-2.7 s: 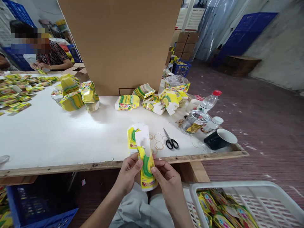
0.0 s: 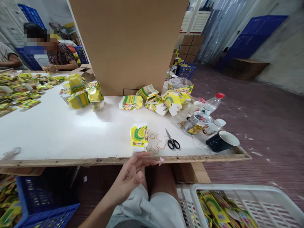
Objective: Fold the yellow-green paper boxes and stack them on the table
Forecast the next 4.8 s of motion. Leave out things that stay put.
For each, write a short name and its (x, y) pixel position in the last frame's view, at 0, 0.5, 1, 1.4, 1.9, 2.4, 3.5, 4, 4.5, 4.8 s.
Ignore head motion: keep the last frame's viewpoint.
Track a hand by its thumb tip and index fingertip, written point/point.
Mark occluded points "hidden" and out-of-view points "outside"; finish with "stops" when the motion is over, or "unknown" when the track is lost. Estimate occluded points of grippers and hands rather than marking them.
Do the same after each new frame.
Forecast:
yellow-green paper box: (139, 136) (139, 136) (140, 135) (140, 134) (144, 137) (144, 161) (152, 174) (153, 181) (154, 179) (157, 180)
left hand: (142, 172)/(150, 154) (139, 166)/(145, 148) (142, 153)/(143, 141) (144, 158)/(146, 144) (133, 148)/(134, 142) (140, 160)/(151, 154) (149, 172)/(147, 153) (151, 179)/(152, 159) (152, 176)/(154, 160) (155, 179)/(157, 165)

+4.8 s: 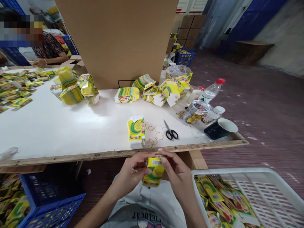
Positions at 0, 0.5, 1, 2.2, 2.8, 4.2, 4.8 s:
yellow-green paper box: (154, 171) (202, 182) hidden hidden hidden hidden hidden
yellow-green paper box: (136, 128) (136, 128) (137, 128) (154, 161) (161, 186) (163, 176) hidden
left hand: (153, 170)/(154, 156) (146, 151)/(145, 137) (143, 150)/(142, 134) (152, 158)/(152, 149) (158, 185)/(157, 157) (162, 177)/(165, 160) (144, 150)/(144, 135)
right hand: (163, 159)/(159, 155) (200, 170)/(198, 167) (144, 135)/(144, 130) (156, 165)/(157, 168) (169, 169)/(164, 175) (173, 168)/(168, 164) (149, 138)/(148, 133)

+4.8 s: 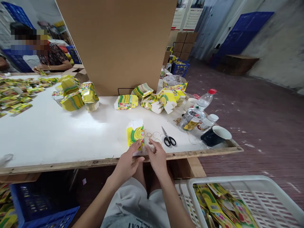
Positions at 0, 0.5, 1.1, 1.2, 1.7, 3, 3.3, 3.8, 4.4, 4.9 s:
yellow-green paper box: (136, 135) (143, 150) (158, 172) (159, 174) (154, 174) (156, 180) (156, 182) (155, 181) (162, 186) hidden
left hand: (143, 157)/(142, 142) (130, 151)/(131, 142) (157, 172)/(163, 164) (158, 172)/(164, 166) (153, 164)/(154, 166) (154, 177)/(155, 162) (155, 177)/(155, 161) (155, 176)/(154, 161) (161, 183)/(160, 164) (142, 156)/(139, 140)
right hand: (148, 145)/(147, 140) (151, 153)/(149, 152) (160, 179)/(158, 176) (160, 178)/(158, 179) (156, 179)/(155, 185) (165, 173)/(161, 164) (161, 171)/(161, 162) (158, 171)/(159, 161) (167, 175)/(165, 165) (178, 171)/(176, 167)

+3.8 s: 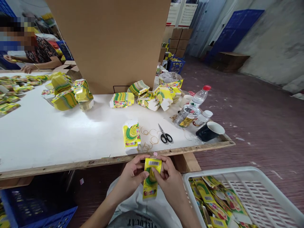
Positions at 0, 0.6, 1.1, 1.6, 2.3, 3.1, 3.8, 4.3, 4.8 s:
yellow-green paper box: (152, 178) (159, 182) hidden hidden hidden hidden hidden hidden hidden
yellow-green paper box: (131, 134) (131, 134) (135, 137) (144, 151) (147, 162) (148, 168) (150, 173) (150, 176) (214, 198)
left hand: (151, 173)/(151, 157) (158, 179)/(157, 161) (138, 154)/(136, 138) (133, 154)/(137, 143) (145, 158)/(147, 152) (145, 165)/(141, 150) (148, 171)/(150, 158) (150, 171)/(151, 155) (140, 151)/(138, 137)
right hand: (155, 167)/(155, 158) (163, 171)/(161, 161) (174, 167)/(173, 162) (152, 156)/(153, 151) (150, 165)/(150, 169) (155, 166)/(155, 152) (161, 164)/(156, 158) (155, 166)/(155, 157) (205, 176)/(204, 172)

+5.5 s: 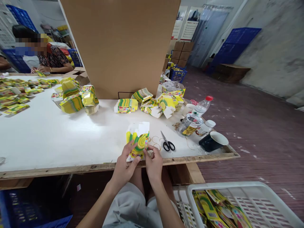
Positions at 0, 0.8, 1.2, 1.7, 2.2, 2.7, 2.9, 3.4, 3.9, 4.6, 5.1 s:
yellow-green paper box: (140, 143) (147, 163) (147, 166) (151, 167) (155, 190) (157, 182) (157, 179) (157, 184) (160, 187) hidden hidden
yellow-green paper box: hidden (141, 141) (141, 141) (141, 141) (141, 141) (141, 141) (141, 141) (141, 141) (141, 141) (140, 143) (149, 153)
left hand: (139, 155)/(138, 143) (140, 156)/(148, 152) (145, 160)/(147, 155) (147, 164)/(141, 148) (152, 184)/(150, 157) (153, 178)/(154, 164) (153, 176)/(156, 163) (156, 178)/(155, 162) (157, 180)/(156, 164) (142, 158)/(140, 142) (138, 154)/(139, 144)
right hand: (146, 149)/(146, 146) (154, 166)/(153, 162) (151, 170)/(150, 165) (155, 169)/(158, 159) (162, 169)/(160, 175) (182, 172)/(178, 163) (166, 174)/(162, 163) (157, 174)/(159, 164) (165, 171)/(162, 165) (193, 175)/(192, 170) (156, 156)/(156, 152)

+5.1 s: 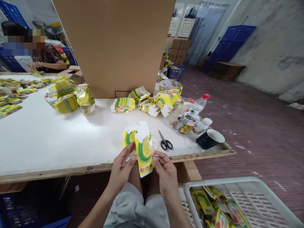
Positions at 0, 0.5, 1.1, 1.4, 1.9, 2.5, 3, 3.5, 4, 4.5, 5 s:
yellow-green paper box: (144, 154) (145, 165) (147, 174) (150, 188) (150, 180) (151, 180) (153, 181) (208, 207) hidden hidden hidden
left hand: (135, 155)/(136, 144) (141, 159)/(143, 158) (144, 171)/(141, 155) (146, 182)/(145, 160) (147, 176)/(143, 161) (149, 176)/(145, 162) (152, 180)/(148, 166) (138, 163)/(138, 149) (137, 158)/(136, 146) (132, 154)/(130, 142) (131, 153)/(129, 142)
right hand: (153, 156)/(153, 152) (149, 167)/(148, 168) (154, 170)/(154, 156) (156, 170)/(154, 174) (167, 163)/(162, 156) (153, 171)/(154, 159) (159, 170)/(158, 166) (207, 188)/(205, 184) (141, 148)/(141, 142) (141, 149)/(140, 143) (139, 148)/(140, 146)

